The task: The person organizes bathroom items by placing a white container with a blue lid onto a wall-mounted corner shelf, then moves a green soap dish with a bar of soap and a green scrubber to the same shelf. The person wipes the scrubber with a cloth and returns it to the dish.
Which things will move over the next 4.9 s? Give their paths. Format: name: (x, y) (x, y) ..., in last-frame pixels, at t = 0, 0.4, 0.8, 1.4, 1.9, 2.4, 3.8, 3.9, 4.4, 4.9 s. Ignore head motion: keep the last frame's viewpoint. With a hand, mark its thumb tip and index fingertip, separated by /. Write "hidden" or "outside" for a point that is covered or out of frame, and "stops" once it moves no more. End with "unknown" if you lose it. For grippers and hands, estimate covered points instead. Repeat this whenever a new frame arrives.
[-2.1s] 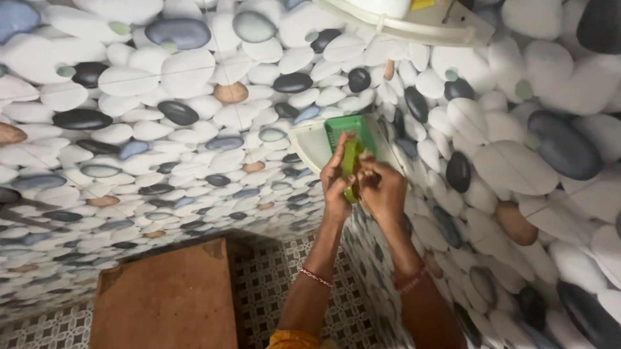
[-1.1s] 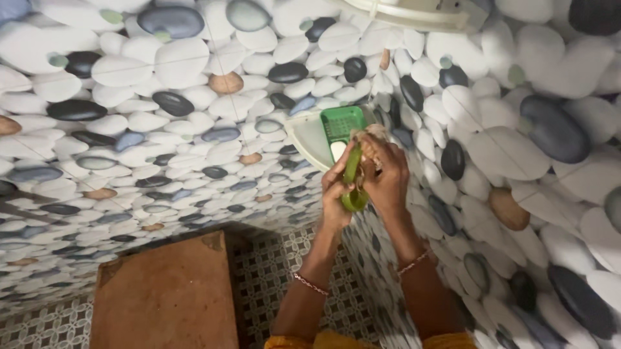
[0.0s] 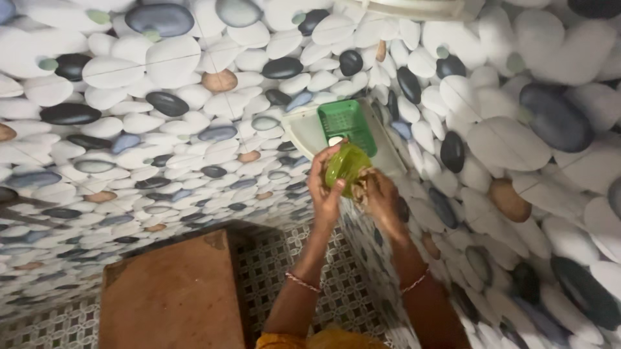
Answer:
lime-green translucent soap dish: (347, 168) (355, 169) (356, 157) (353, 172) (354, 162) (355, 139) (348, 150) (347, 150) (346, 143) (348, 156)
brown patterned cloth: (362, 188) (374, 171) (358, 190) (372, 165) (373, 165) (367, 165) (359, 148) (359, 149) (354, 154) (368, 142)
left hand: (343, 173)/(335, 149) (356, 166)/(354, 160) (345, 165)/(346, 157) (349, 144)/(348, 140) (335, 148)/(337, 146) (338, 135)/(341, 141) (323, 139)/(345, 117) (323, 139)/(346, 116) (319, 138)/(346, 114) (337, 151)/(351, 124)
right hand: (366, 175)/(358, 177) (379, 158)/(385, 147) (364, 179)/(358, 177) (371, 158)/(378, 146) (373, 154)/(376, 146) (368, 155)/(367, 154) (358, 167)/(354, 152) (356, 163)/(352, 149) (358, 168)/(347, 156) (373, 155)/(368, 134)

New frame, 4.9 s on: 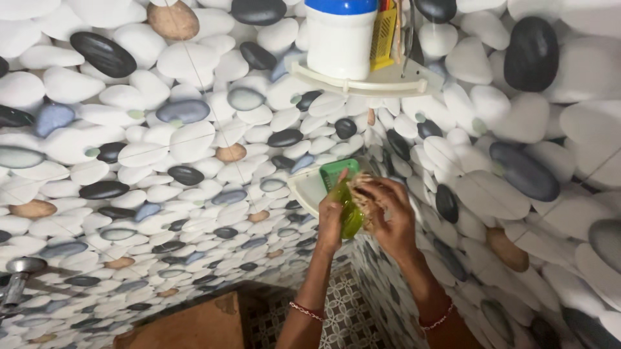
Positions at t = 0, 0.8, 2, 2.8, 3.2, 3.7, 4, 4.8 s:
lime-green translucent soap dish: (346, 208) (354, 209) (353, 213) (343, 208) (327, 211) (352, 222) (353, 228) (352, 221)
brown patterned cloth: (363, 196) (385, 195) (358, 199) (345, 204) (354, 235) (376, 211) (387, 205) (357, 216)
left hand: (335, 205)/(348, 179) (358, 205)/(355, 181) (339, 194)/(345, 179) (329, 200)/(336, 172) (320, 200)/(309, 182) (338, 213)/(345, 213) (335, 220)/(357, 213) (336, 207)/(351, 191)
right hand: (369, 206)/(361, 189) (388, 195)/(383, 180) (365, 213)/(360, 191) (354, 212)/(349, 203) (350, 238)/(354, 217) (377, 203)/(380, 187) (390, 199)/(401, 187) (367, 213)/(357, 199)

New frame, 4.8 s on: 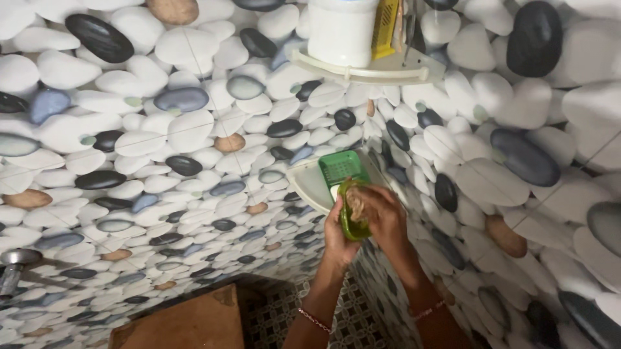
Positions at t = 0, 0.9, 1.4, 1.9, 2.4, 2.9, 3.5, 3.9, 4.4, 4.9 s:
lime-green translucent soap dish: (352, 210) (352, 198) (351, 213) (351, 227) (348, 222) (342, 211) (348, 206) (339, 203) (341, 203) (336, 198)
brown patterned cloth: (357, 205) (348, 221) (347, 211) (346, 200) (343, 194) (349, 187) (357, 197) (360, 197) (364, 192) (353, 198)
left hand: (337, 196)/(352, 181) (340, 199)/(347, 179) (340, 200)/(347, 180) (337, 199)/(349, 187) (334, 198)/(345, 179) (328, 197)/(344, 181) (350, 209)/(346, 177) (336, 206)/(335, 174) (346, 217)/(337, 178) (339, 201)/(330, 166)
right hand: (367, 202)/(357, 188) (355, 231)/(349, 216) (354, 218)/(348, 209) (354, 203)/(346, 194) (353, 205)/(344, 195) (353, 187)/(353, 175) (362, 192)/(360, 182) (357, 206)/(355, 190) (352, 193)/(357, 180) (357, 200)/(354, 181)

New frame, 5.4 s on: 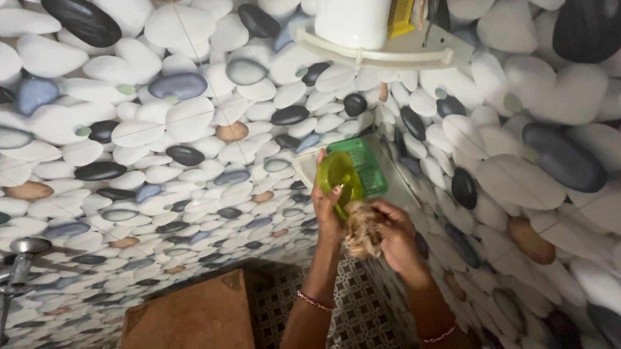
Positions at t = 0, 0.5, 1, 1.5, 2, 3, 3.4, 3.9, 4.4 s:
lime-green translucent soap dish: (339, 182) (341, 199) (352, 190) (353, 204) (339, 188) (361, 210) (376, 224) (371, 204) (365, 214)
brown patterned cloth: (362, 229) (357, 209) (364, 228) (360, 207) (365, 214) (378, 206) (385, 198) (398, 194) (386, 200)
left hand: (339, 189)/(321, 154) (323, 192)/(340, 171) (344, 189)/(346, 165) (344, 187)/(358, 164) (324, 180)/(330, 159) (353, 194)/(352, 179) (368, 199)/(372, 185) (359, 206)/(357, 189) (348, 203)/(354, 181)
right hand: (371, 219)/(364, 212) (379, 209)/(390, 186) (363, 232)/(358, 217) (356, 205)/(355, 196) (359, 227)/(349, 213) (385, 208)/(376, 193) (387, 191)/(385, 182) (387, 190)/(392, 183) (378, 203)/(385, 186)

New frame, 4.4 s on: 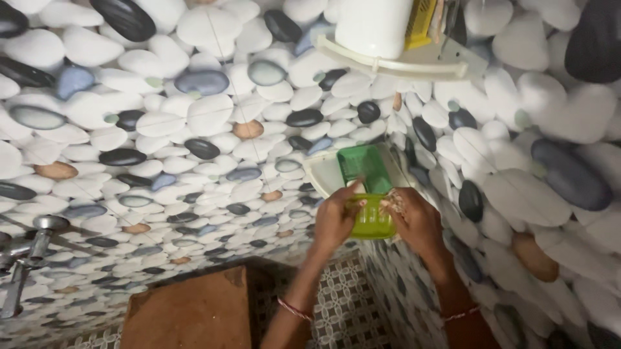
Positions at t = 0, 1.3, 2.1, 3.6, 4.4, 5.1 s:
lime-green translucent soap dish: (371, 216) (383, 217) (348, 212) (339, 203) (359, 225) (353, 214)
brown patterned cloth: (392, 204) (404, 201) (387, 222) (345, 212) (367, 159) (350, 171)
left hand: (354, 204)/(361, 183) (373, 197)/(372, 181) (317, 208)/(346, 188) (334, 198)/(339, 179) (376, 239)/(358, 205) (364, 226)/(353, 199)
right hand: (384, 205)/(391, 190) (399, 196)/(400, 180) (375, 222)/(391, 209) (345, 217)/(343, 209) (364, 160)/(365, 155) (346, 172)/(349, 163)

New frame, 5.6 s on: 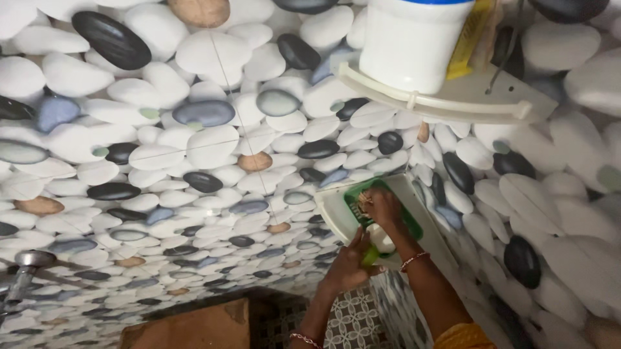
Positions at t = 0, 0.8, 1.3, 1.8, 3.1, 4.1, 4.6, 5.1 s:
lime-green translucent soap dish: (370, 256) (372, 259) (375, 257) (375, 259) (358, 237) (366, 233) (382, 238) (387, 230)
brown patterned cloth: (366, 201) (357, 208) (364, 207) (379, 201) (357, 216) (393, 253) (415, 223) (427, 220)
dark green soap tray with white soap: (383, 215) (393, 219) (393, 216) (391, 219) (409, 283) stops
left hand: (382, 274)/(370, 236) (381, 277)/(375, 237) (386, 278)/(373, 236) (387, 277)/(375, 236) (333, 208)/(366, 187) (363, 238)/(365, 183) (374, 238)/(381, 183) (369, 230)/(382, 175)
right hand: (365, 205)/(367, 198) (346, 209)/(356, 207) (355, 219)/(364, 209) (381, 195)/(381, 190) (367, 234)/(360, 214) (399, 256)/(399, 243) (409, 227)/(416, 204) (419, 213)/(432, 211)

